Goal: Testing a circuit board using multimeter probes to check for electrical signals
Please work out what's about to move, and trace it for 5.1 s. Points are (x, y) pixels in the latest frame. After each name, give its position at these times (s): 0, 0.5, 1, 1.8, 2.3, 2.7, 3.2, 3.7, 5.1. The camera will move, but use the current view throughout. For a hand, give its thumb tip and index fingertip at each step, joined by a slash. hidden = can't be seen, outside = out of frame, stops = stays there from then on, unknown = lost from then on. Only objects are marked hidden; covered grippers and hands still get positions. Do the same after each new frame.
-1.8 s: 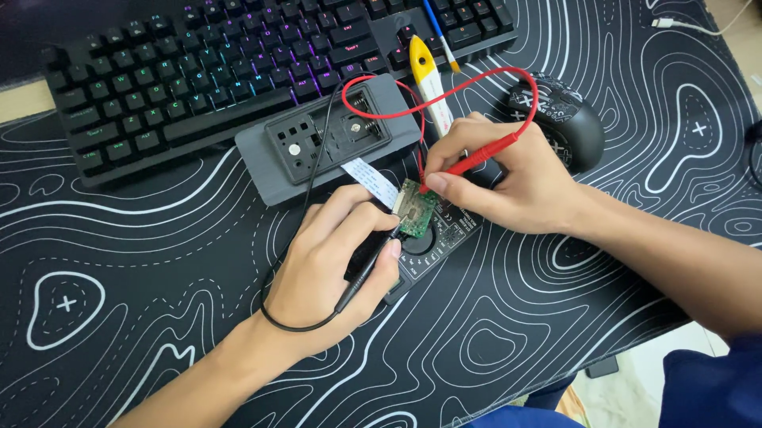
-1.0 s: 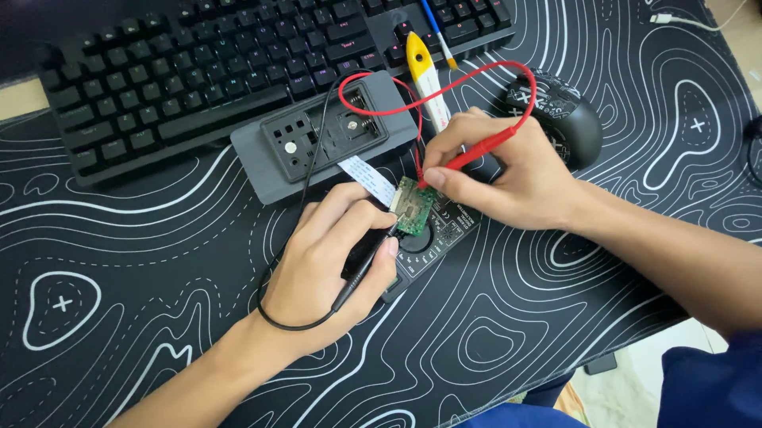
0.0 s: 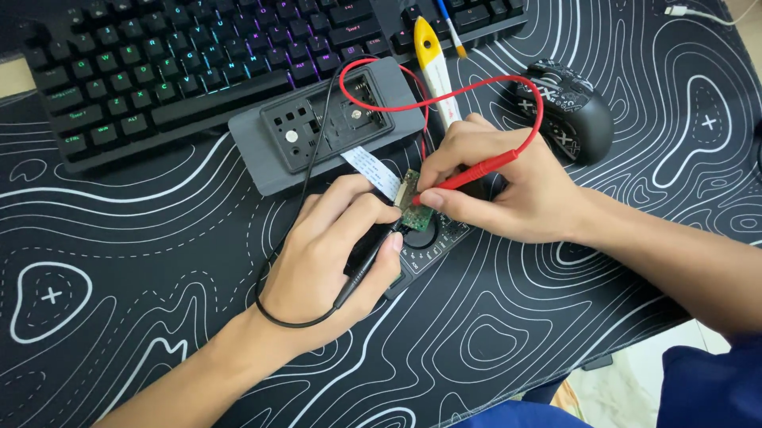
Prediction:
red multimeter probe: (468, 177) (469, 165) (472, 157) (481, 142) (473, 155) (471, 160) (470, 160) (468, 167) (467, 166)
right hand: (424, 199)/(421, 191) (425, 189)/(424, 181) (429, 177)/(431, 172) (435, 155)/(438, 156) (430, 172)/(430, 168) (428, 175)/(429, 174) (427, 177)/(428, 175) (424, 187)/(425, 182) (424, 187)/(426, 182)

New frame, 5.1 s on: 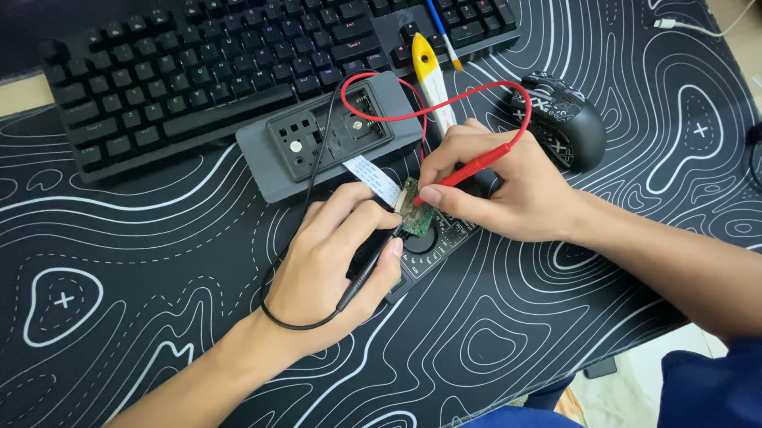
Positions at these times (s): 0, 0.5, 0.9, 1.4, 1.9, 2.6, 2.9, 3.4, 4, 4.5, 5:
red multimeter probe: (463, 174) (460, 178) (464, 168) (474, 152) (474, 156) (477, 146) (474, 150) (467, 163) (460, 174) stops
right hand: (423, 194)/(424, 190) (421, 201)/(422, 197) (424, 189)/(425, 185) (431, 170)/(434, 171) (430, 174)/(433, 174) (437, 158)/(439, 161) (431, 165)/(434, 168) (425, 180)/(426, 178) (419, 194)/(420, 190) (419, 198)/(418, 190) (418, 201)/(418, 192)

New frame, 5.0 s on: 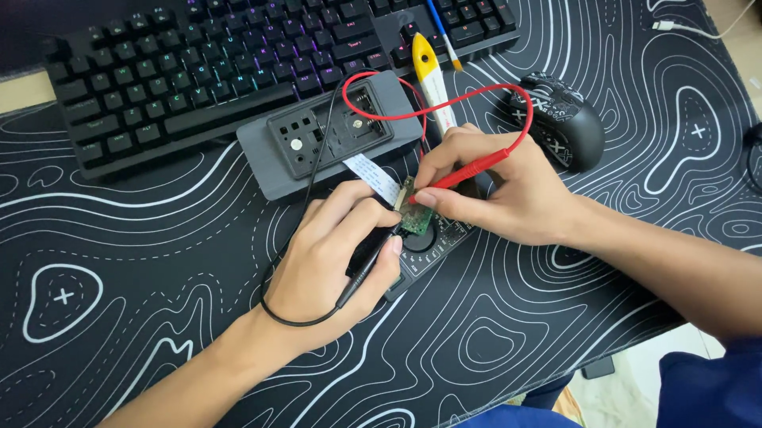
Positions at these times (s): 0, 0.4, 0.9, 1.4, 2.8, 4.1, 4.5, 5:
red multimeter probe: (461, 175) (459, 170) (458, 173) (464, 157) (473, 139) (464, 155) (465, 155) (462, 161)
right hand: (418, 200)/(418, 191) (432, 184)/(423, 179) (429, 188)/(428, 184) (435, 169)/(436, 171) (447, 147)/(447, 153) (434, 165)/(434, 167) (434, 163)/(436, 168) (432, 172)/(432, 175)

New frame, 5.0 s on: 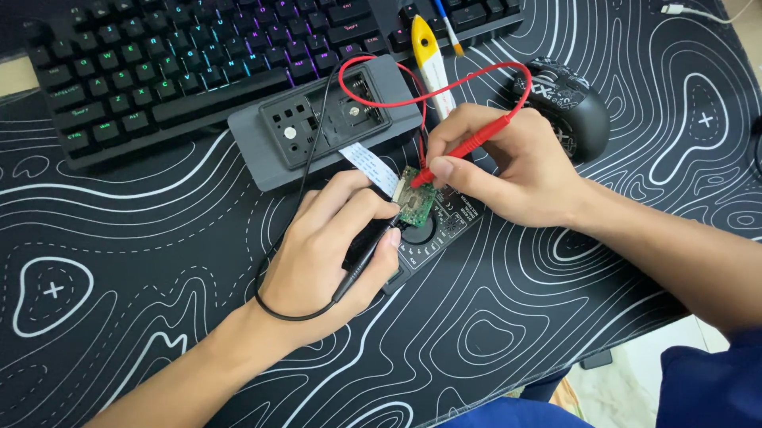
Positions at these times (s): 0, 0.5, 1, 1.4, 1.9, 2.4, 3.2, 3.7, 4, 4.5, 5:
red multimeter probe: (463, 150) (456, 165) (467, 145) (472, 133) (474, 131) (474, 130) (470, 137) (472, 138) (469, 145) (467, 148) (460, 159)
right hand: (432, 161)/(432, 164) (429, 176)/(426, 177) (436, 154)/(437, 164) (443, 143)/(444, 149) (446, 138)/(447, 146) (444, 139)/(444, 147) (441, 145)/(441, 152) (444, 146)/(444, 153) (439, 153)/(439, 160) (437, 156)/(437, 163) (433, 168)/(433, 172)

